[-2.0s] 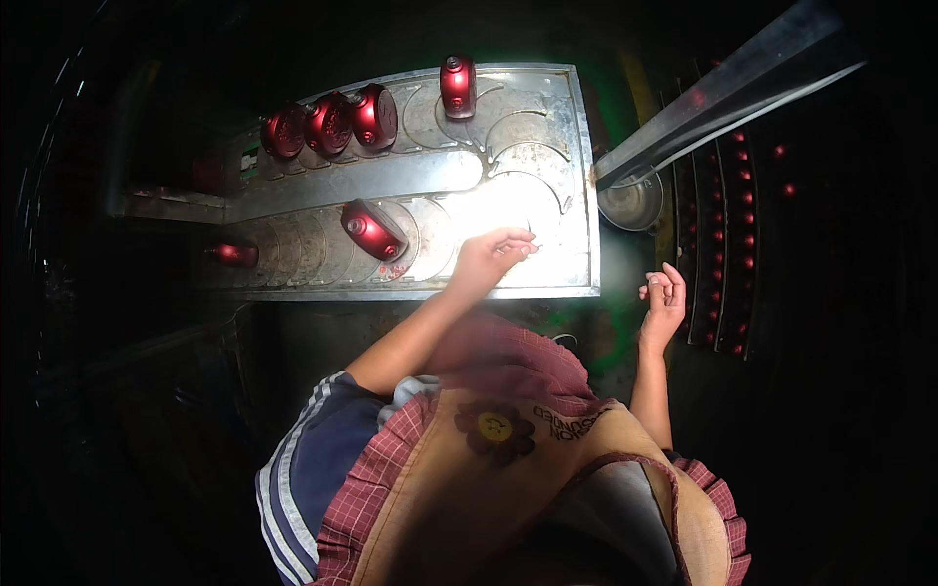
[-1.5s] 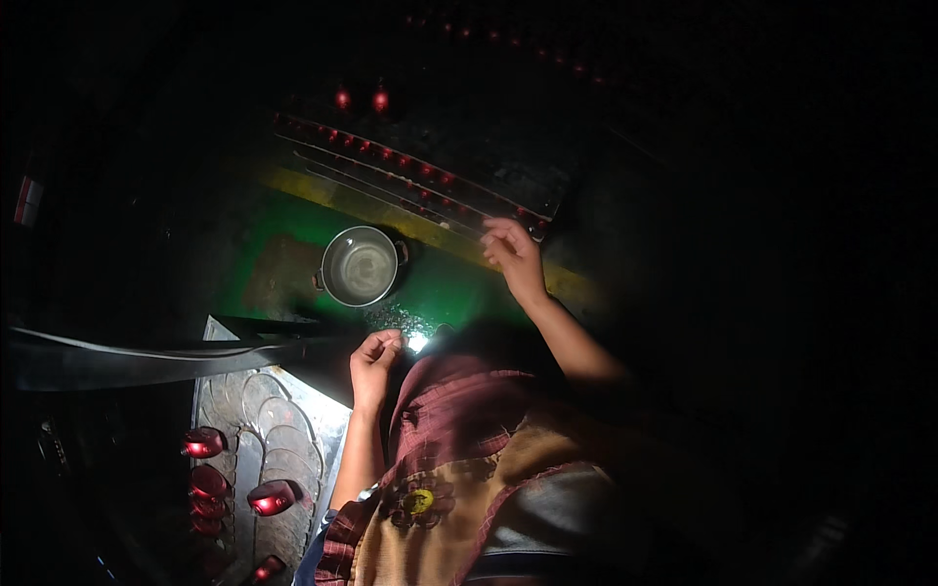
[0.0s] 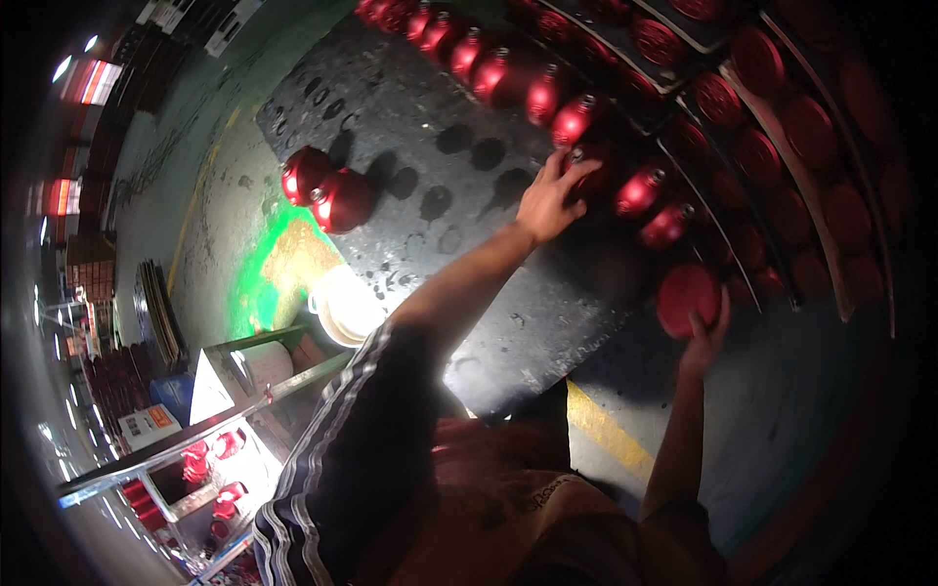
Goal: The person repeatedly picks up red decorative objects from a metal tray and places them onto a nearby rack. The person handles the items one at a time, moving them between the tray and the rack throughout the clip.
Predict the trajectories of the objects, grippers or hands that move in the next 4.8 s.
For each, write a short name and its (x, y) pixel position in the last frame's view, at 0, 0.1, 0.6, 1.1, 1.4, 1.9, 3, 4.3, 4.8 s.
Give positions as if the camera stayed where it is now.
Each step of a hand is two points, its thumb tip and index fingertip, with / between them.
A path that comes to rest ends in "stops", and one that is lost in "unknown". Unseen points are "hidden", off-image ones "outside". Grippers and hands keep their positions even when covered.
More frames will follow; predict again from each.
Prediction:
red round bottle: (589, 168) (527, 213) (280, 357) (262, 356) (277, 343) (380, 249) (385, 258) stops
red round bottle: (689, 300) (670, 336) (327, 367) (298, 349) (341, 343) (486, 306) (482, 313) stops
red round bottle: (640, 190) (640, 190) (640, 190) (640, 190) (640, 190) (640, 190) (476, 202) (253, 272) (400, 160)
red round bottle: (668, 224) (668, 224) (668, 224) (668, 224) (668, 224) (668, 224) (632, 306) (358, 283) (520, 208)
left hand: (576, 212)/(591, 167) (506, 250)/(512, 200) (270, 356)/(291, 339) (268, 355)/(281, 340) (260, 338)/(272, 323) (389, 276)/(385, 254) (429, 209)/(454, 152) (233, 273)/(251, 251) (410, 191)/(413, 160)
right hand: (694, 310)/(722, 286) (681, 354)/(709, 323) (324, 354)/(321, 338) (301, 332)/(292, 330) (358, 338)/(361, 312) (465, 321)/(469, 299) (644, 344)/(680, 307) (384, 280)/(399, 235) (501, 233)/(507, 197)

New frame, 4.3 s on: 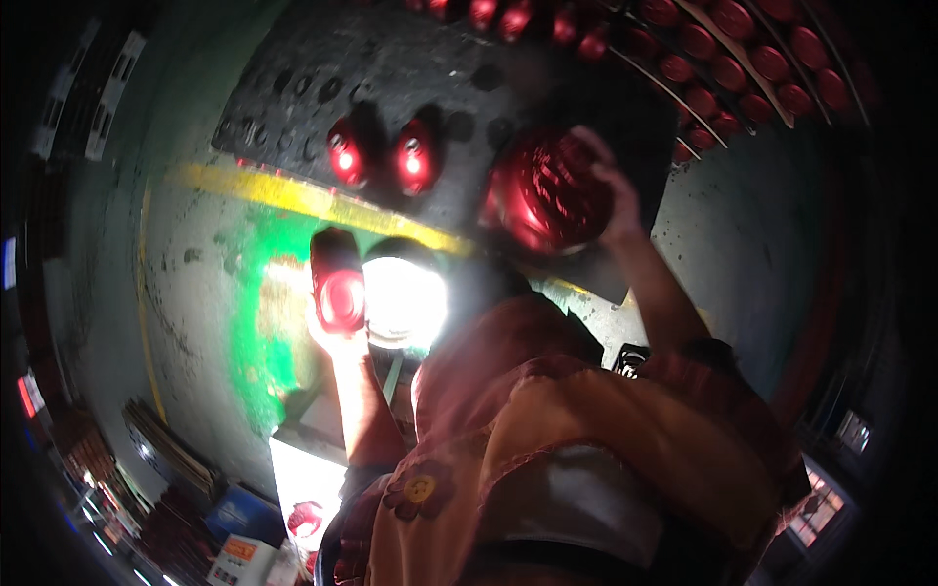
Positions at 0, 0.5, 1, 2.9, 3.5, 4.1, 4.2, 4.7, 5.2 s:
red round bottle: (501, 187) (501, 187) (501, 187) (501, 187) (501, 187) (501, 192) (504, 192) (499, 217) (479, 530)
red round bottle: (604, 196) (604, 196) (604, 196) (604, 196) (604, 196) (598, 194) (599, 191) (602, 216) (524, 437)
red round bottle: (337, 281) (465, 100) hidden (470, 112) stops
red round bottle: (550, 190) (585, 113) (592, 123) stops
red round bottle: (564, 25) (564, 25) (557, 18) (389, 314) (547, 199) (543, 205) (544, 204) (539, 219) (482, 511)
red round bottle: (592, 41) (592, 41) (589, 36) (611, 295) (632, 212) (629, 226) (630, 228) (606, 336) (572, 432)
left hand: (309, 298)/(313, 265) (479, 127)/(475, 97) (566, 36)/(569, 13) (358, 313)/(365, 281) (561, 219)/(570, 196) (522, 202)/(533, 181) (527, 206)/(538, 182) (543, 245)/(550, 233) (482, 513)/(476, 505)
right hand: (587, 171)/(564, 137) (573, 137)/(574, 106) (569, 48)/(578, 26) (619, 288)/(615, 253) (614, 226)/(628, 201) (609, 209)/(614, 186) (604, 210)/(608, 185) (604, 234)/(604, 223) (545, 422)/(537, 414)

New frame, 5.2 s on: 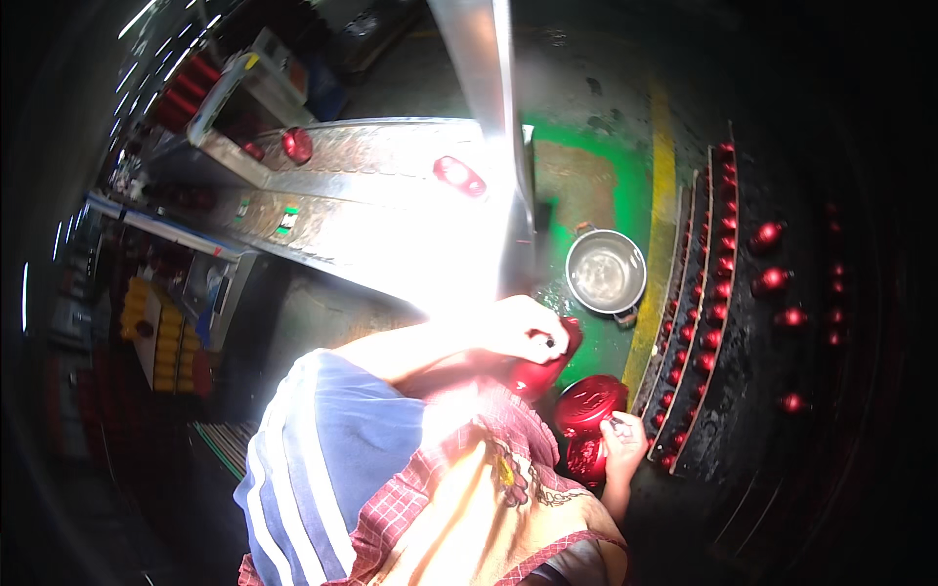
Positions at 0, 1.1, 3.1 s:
red round bottle: (491, 356) (311, 145) hidden
red round bottle: (589, 404) (364, 127) hidden
red round bottle: (542, 359) (341, 131) hidden
red round bottle: (586, 457) (378, 152) hidden
left hand: (541, 358)/(550, 351) (338, 132)/(344, 128) (766, 231)/(767, 229)
right hand: (597, 425)/(609, 414) (364, 131)/(372, 124) (792, 417)/(806, 420)

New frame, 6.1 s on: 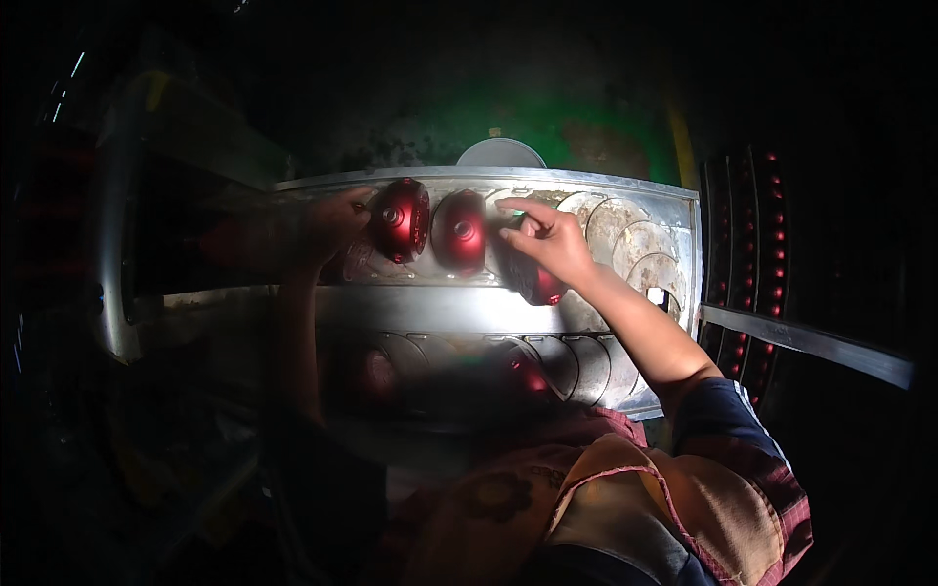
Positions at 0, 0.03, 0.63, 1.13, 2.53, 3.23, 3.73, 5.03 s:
red round bottle: (536, 270) (539, 269) (525, 235) (525, 235) hidden hidden hidden hidden
red round bottle: (346, 255) (340, 251) (331, 283) hidden hidden hidden hidden hidden
red round bottle: (835, 252) (835, 252) (835, 252) (835, 252) (835, 252) (833, 255) (806, 294) (781, 279)
red round bottle: (835, 265) (835, 265) (835, 265) (835, 265) (835, 265) (837, 271) (815, 309) (815, 326)
red round bottle: (834, 287) (834, 287) (834, 287) (834, 287) (834, 287) (836, 291) (814, 338) (810, 349)
red round bottle: (832, 303) (832, 303) (832, 303) (832, 303) (832, 303) (831, 311) (810, 362) (799, 378)
left hand: (369, 218)/(373, 200) (356, 213)/(359, 194) (404, 298)/(423, 276) (761, 400)/(759, 401) (835, 259)/(838, 259) (830, 271)/(832, 271) (805, 304)/(806, 302) (783, 270)/(776, 253)
right hand: (505, 234)/(498, 205) (516, 229)/(511, 200) (545, 213)/(556, 177) (772, 388)/(778, 374) (830, 296)/(833, 295) (828, 293)/(830, 292) (804, 339)/(806, 335) (798, 396)/(797, 387)

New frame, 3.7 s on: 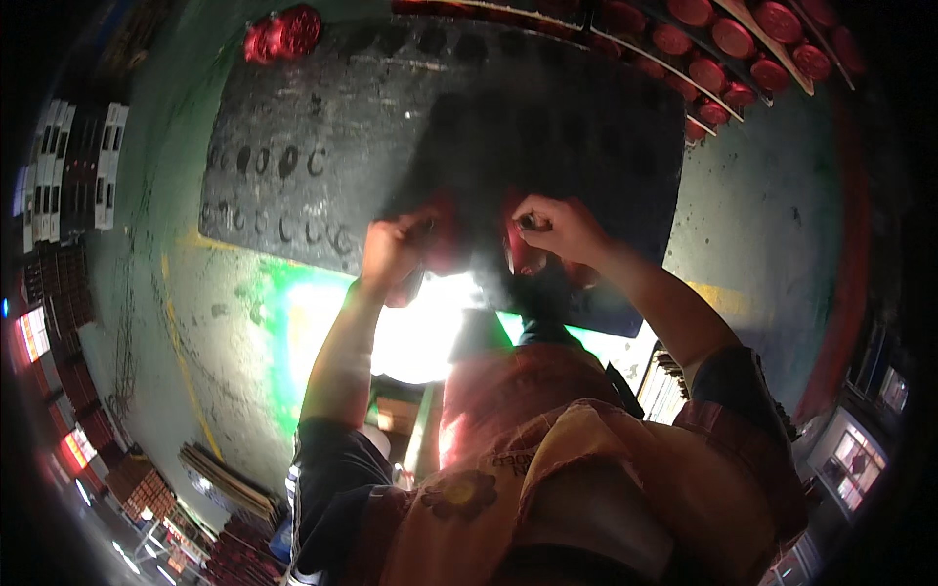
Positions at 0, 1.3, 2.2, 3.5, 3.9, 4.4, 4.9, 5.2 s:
red round bottle: (402, 275) (380, 349) (352, 455) (422, 583) outside hidden hidden hidden
red round bottle: (440, 234) (476, 273) (476, 273) (476, 273) (476, 273) (482, 145) (413, 311) (368, 352)
red round bottle: (520, 237) (538, 282) (538, 282) (538, 282) (538, 282) (559, 150) (514, 253) (411, 290)
red round bottle: (580, 264) (603, 309) (372, 421) (340, 553) (373, 585) hidden hidden hidden
left hand: (433, 235)/(433, 220) (360, 372)/(341, 343) (388, 481)/(388, 450) (433, 564)/(419, 574) (464, 535)/(451, 533) (511, 163)/(499, 127) (391, 327)/(396, 295) (363, 352)/(374, 319)
right hand: (524, 234)/(517, 218) (646, 315)/(637, 262) (389, 405)/(363, 416) (353, 546)/(335, 551) (462, 468)/(446, 461) (532, 167)/(539, 131) (524, 237)/(494, 218) (412, 275)/(391, 287)

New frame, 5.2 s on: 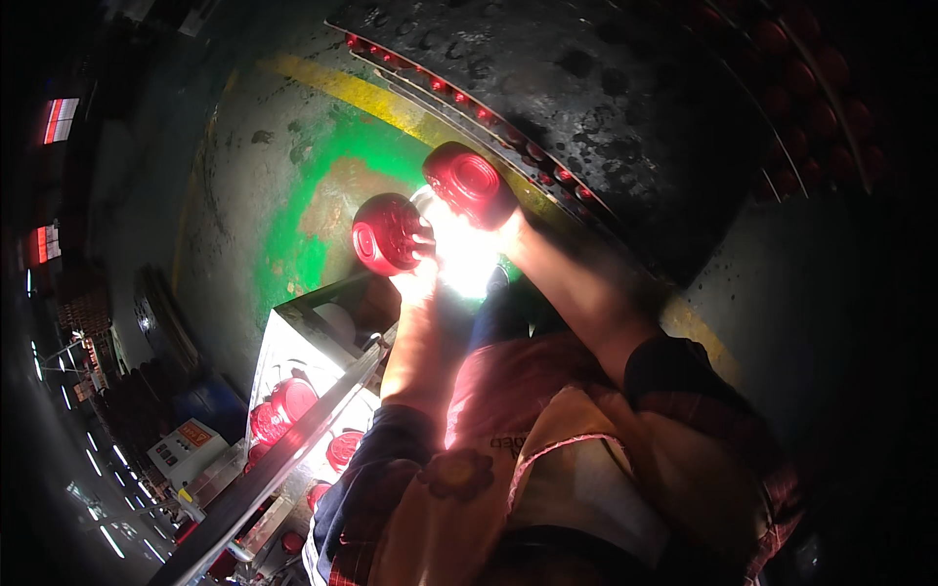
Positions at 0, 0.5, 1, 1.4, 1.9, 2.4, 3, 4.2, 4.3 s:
red round bottle: (388, 234) (385, 310) (380, 528) (323, 497) (329, 506) hidden hidden hidden hidden
red round bottle: (469, 185) (489, 242) (416, 474) (339, 457) (329, 464) hidden hidden hidden hidden
left hand: (382, 235)/(410, 207) (393, 352)/(408, 314) (370, 536)/(353, 522) (334, 488)/(314, 491) (358, 497)/(349, 496) (420, 231)/(411, 215) outside outside outside
right hand: (475, 175)/(446, 178) (497, 219)/(465, 219) (432, 455)/(405, 421) (354, 451)/(331, 448) (396, 448)/(367, 443) (597, 203)/(599, 172) (653, 213)/(656, 207) outside outside

